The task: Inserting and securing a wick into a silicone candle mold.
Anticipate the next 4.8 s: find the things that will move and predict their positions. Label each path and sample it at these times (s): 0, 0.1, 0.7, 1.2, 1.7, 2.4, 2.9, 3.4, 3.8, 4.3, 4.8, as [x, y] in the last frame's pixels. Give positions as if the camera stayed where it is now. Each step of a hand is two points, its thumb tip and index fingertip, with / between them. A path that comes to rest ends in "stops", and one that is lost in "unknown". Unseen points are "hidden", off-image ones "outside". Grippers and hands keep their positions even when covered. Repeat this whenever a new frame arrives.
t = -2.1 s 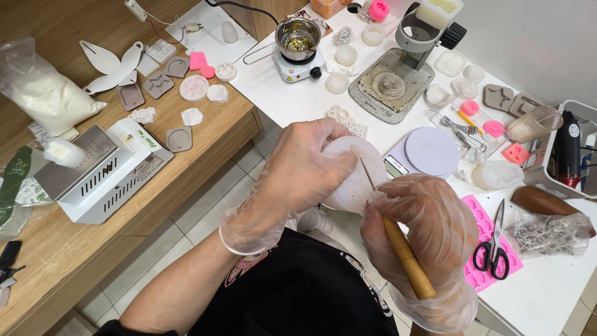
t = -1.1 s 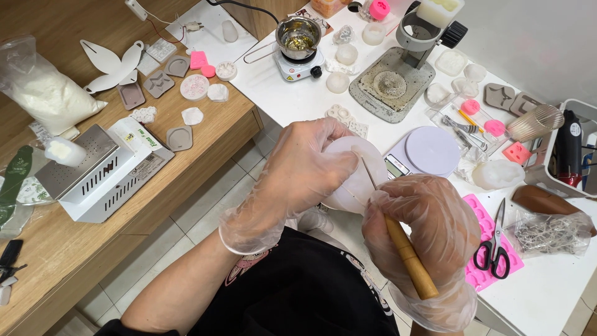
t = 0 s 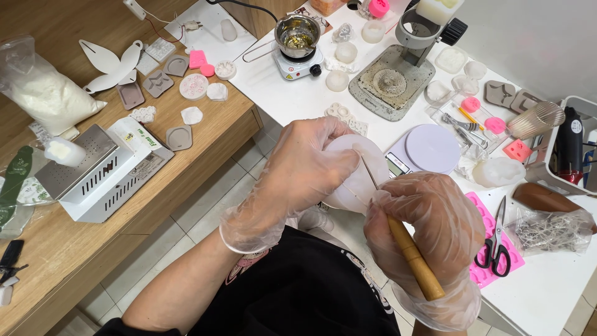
round translucent silicone mold: [354, 172] [355, 172] [355, 172] [354, 171] [351, 168] [342, 159] [334, 154] [336, 153] [337, 156] stops
wooden-handled awl: [406, 243] [406, 243] [403, 239] [397, 238] [401, 230] [362, 216] [353, 208] [356, 221] [372, 216] [377, 218] [378, 219]
thin white candle wick: [357, 196] [357, 196] [356, 194] [355, 190] [355, 181] [344, 169] [336, 164] [337, 164] [338, 168] stops
left hand: [349, 159]/[355, 153] [350, 159]/[354, 153] [351, 161]/[354, 154] [346, 157]/[353, 151] [347, 156]/[352, 149] [340, 150]/[342, 137] [335, 140]/[334, 133] [333, 139]/[335, 129] [333, 141]/[336, 132] stops
right hand: [370, 201]/[387, 216] [371, 201]/[387, 216] [370, 199]/[385, 212] [365, 198]/[382, 209] [368, 194]/[382, 201] [344, 182]/[353, 183] [336, 173]/[345, 180] [338, 182]/[347, 191] [350, 179]/[357, 190] [351, 181]/[363, 196] [351, 182]/[362, 195]

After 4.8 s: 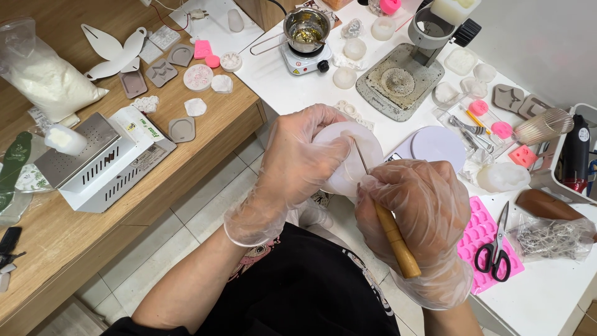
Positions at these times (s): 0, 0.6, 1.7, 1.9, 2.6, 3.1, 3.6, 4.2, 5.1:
wooden-handled awl: [389, 223] [385, 221] [371, 209] [368, 207] [406, 214] [409, 211] [399, 211] [408, 203] [422, 209]
thin white candle wick: [350, 171] [349, 171] [348, 163] [347, 162] [345, 163] [347, 162] [352, 157] [358, 156] [356, 161]
right hand: [361, 184]/[374, 198] [362, 180]/[370, 195] [352, 170]/[364, 179] [351, 168]/[362, 177] [367, 179]/[385, 194] [368, 180]/[387, 193] [368, 174]/[383, 190] [374, 162]/[402, 191] [378, 175]/[410, 202]

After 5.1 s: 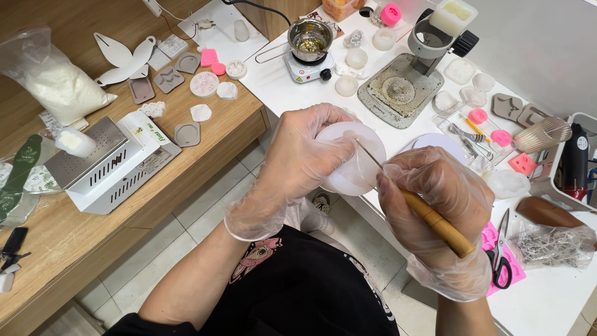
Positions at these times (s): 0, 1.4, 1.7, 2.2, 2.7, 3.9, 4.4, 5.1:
wooden-handled awl: [421, 207] [422, 202] [421, 200] [410, 198] [392, 203] [441, 198] [401, 209] [435, 206]
left hand: [350, 146]/[354, 131] [349, 149]/[355, 132] [349, 147]/[354, 131] [357, 142]/[355, 129] [359, 133]/[355, 125] [358, 143]/[358, 132] stops
right hand: [379, 175]/[410, 201] [380, 175]/[406, 197] [382, 169]/[407, 193] [382, 158]/[403, 189] [371, 159]/[385, 187] [394, 170]/[425, 188] [379, 164]/[389, 184] [391, 171]/[425, 202]

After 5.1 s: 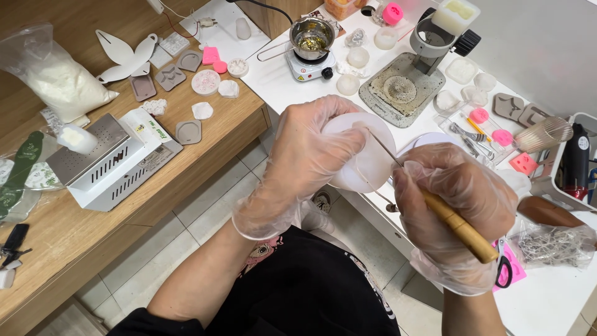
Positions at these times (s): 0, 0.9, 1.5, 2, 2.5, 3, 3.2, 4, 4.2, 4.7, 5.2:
round translucent silicone mold: [360, 152] [363, 152] [361, 155] [361, 155] [361, 155] [364, 154] [364, 154] [375, 156] [392, 149] [413, 149] [404, 165]
wooden-handled awl: [437, 203] [416, 202] [435, 203] [440, 204] [441, 202] [425, 202] [416, 204] [578, 212] [466, 192] [459, 238] [447, 249]
thin white candle wick: [357, 163] [362, 168] [358, 167] [357, 166] [359, 166] [362, 170] [363, 171] [388, 182] [394, 184] [411, 192] [400, 199]
left hand: [360, 137]/[363, 126] [365, 140]/[366, 127] [362, 139]/[367, 127] [361, 139]/[371, 129] [361, 140]/[369, 129] [364, 138]/[368, 129] [368, 141]/[366, 132] [379, 166]/[373, 136] [400, 158]/[387, 128] [419, 148]/[400, 132] [415, 177]/[392, 143]
right hand: [393, 169]/[426, 199] [392, 157]/[407, 188] [392, 169]/[421, 197] [396, 169]/[428, 199] [393, 170]/[427, 199] [396, 163]/[410, 189] [388, 165]/[403, 187] [518, 179]/[524, 152] [388, 182]/[442, 147] [417, 173]/[440, 183] [394, 204]/[426, 199]

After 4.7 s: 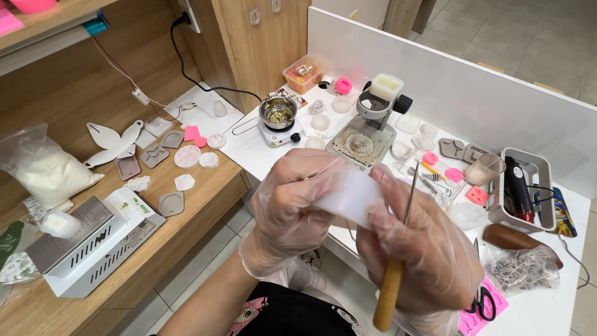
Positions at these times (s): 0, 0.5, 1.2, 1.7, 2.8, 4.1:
round translucent silicone mold: [348, 195] [342, 209] [345, 195] [348, 197] [322, 194] hidden
wooden-handled awl: [396, 261] [389, 273] [436, 221] [447, 235] [441, 243] [438, 248]
thin white candle wick: [350, 229] [339, 235] [346, 202] [348, 206] hidden [393, 198]
left hand: [353, 194]/[330, 185] [350, 217]/[324, 194] [350, 181]/[351, 169] [341, 182]/[354, 175] [318, 186]/[334, 176] [385, 177]/[396, 172]
right hand: [359, 213]/[372, 219] [346, 241]/[364, 233] [402, 188]/[404, 159] [405, 219]/[418, 198] [414, 214]/[421, 213] [417, 224]/[429, 225]

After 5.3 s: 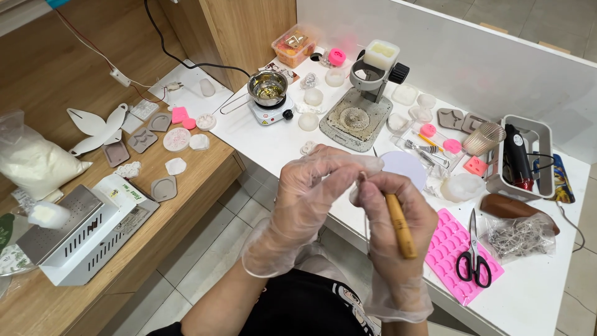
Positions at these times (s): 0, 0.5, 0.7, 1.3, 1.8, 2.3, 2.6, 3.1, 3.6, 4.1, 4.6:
round translucent silicone mold: hidden hidden hidden hidden hidden hidden [319, 190] [329, 178] [343, 176] [342, 190] [349, 190]
wooden-handled awl: [395, 213] [400, 219] [406, 218] [394, 217] [394, 215] [393, 211] [418, 213] [399, 206] [374, 207] [375, 223] [377, 223]
thin white candle wick: [365, 213] [362, 193] [363, 192] [358, 193] [357, 186] hidden hidden hidden [347, 166] [347, 177] [351, 179]
left hand: [357, 176]/[371, 167] [362, 187]/[370, 188] [363, 189]/[367, 186] [366, 192]/[363, 191] [355, 181]/[365, 167] [345, 175]/[343, 175] [308, 184]/[296, 173] [328, 167]/[321, 174] [329, 152]/[335, 155] [333, 164]/[342, 170] [344, 171]/[349, 172]
right hand: [363, 191]/[365, 184] [364, 202]/[359, 201] [371, 204]/[361, 198] [359, 204]/[361, 196] [364, 199]/[358, 193] [364, 196]/[363, 190] [395, 198]/[393, 197] [376, 190]/[373, 188] [347, 176]/[360, 177] [347, 191]/[355, 192] [353, 189]/[361, 194]

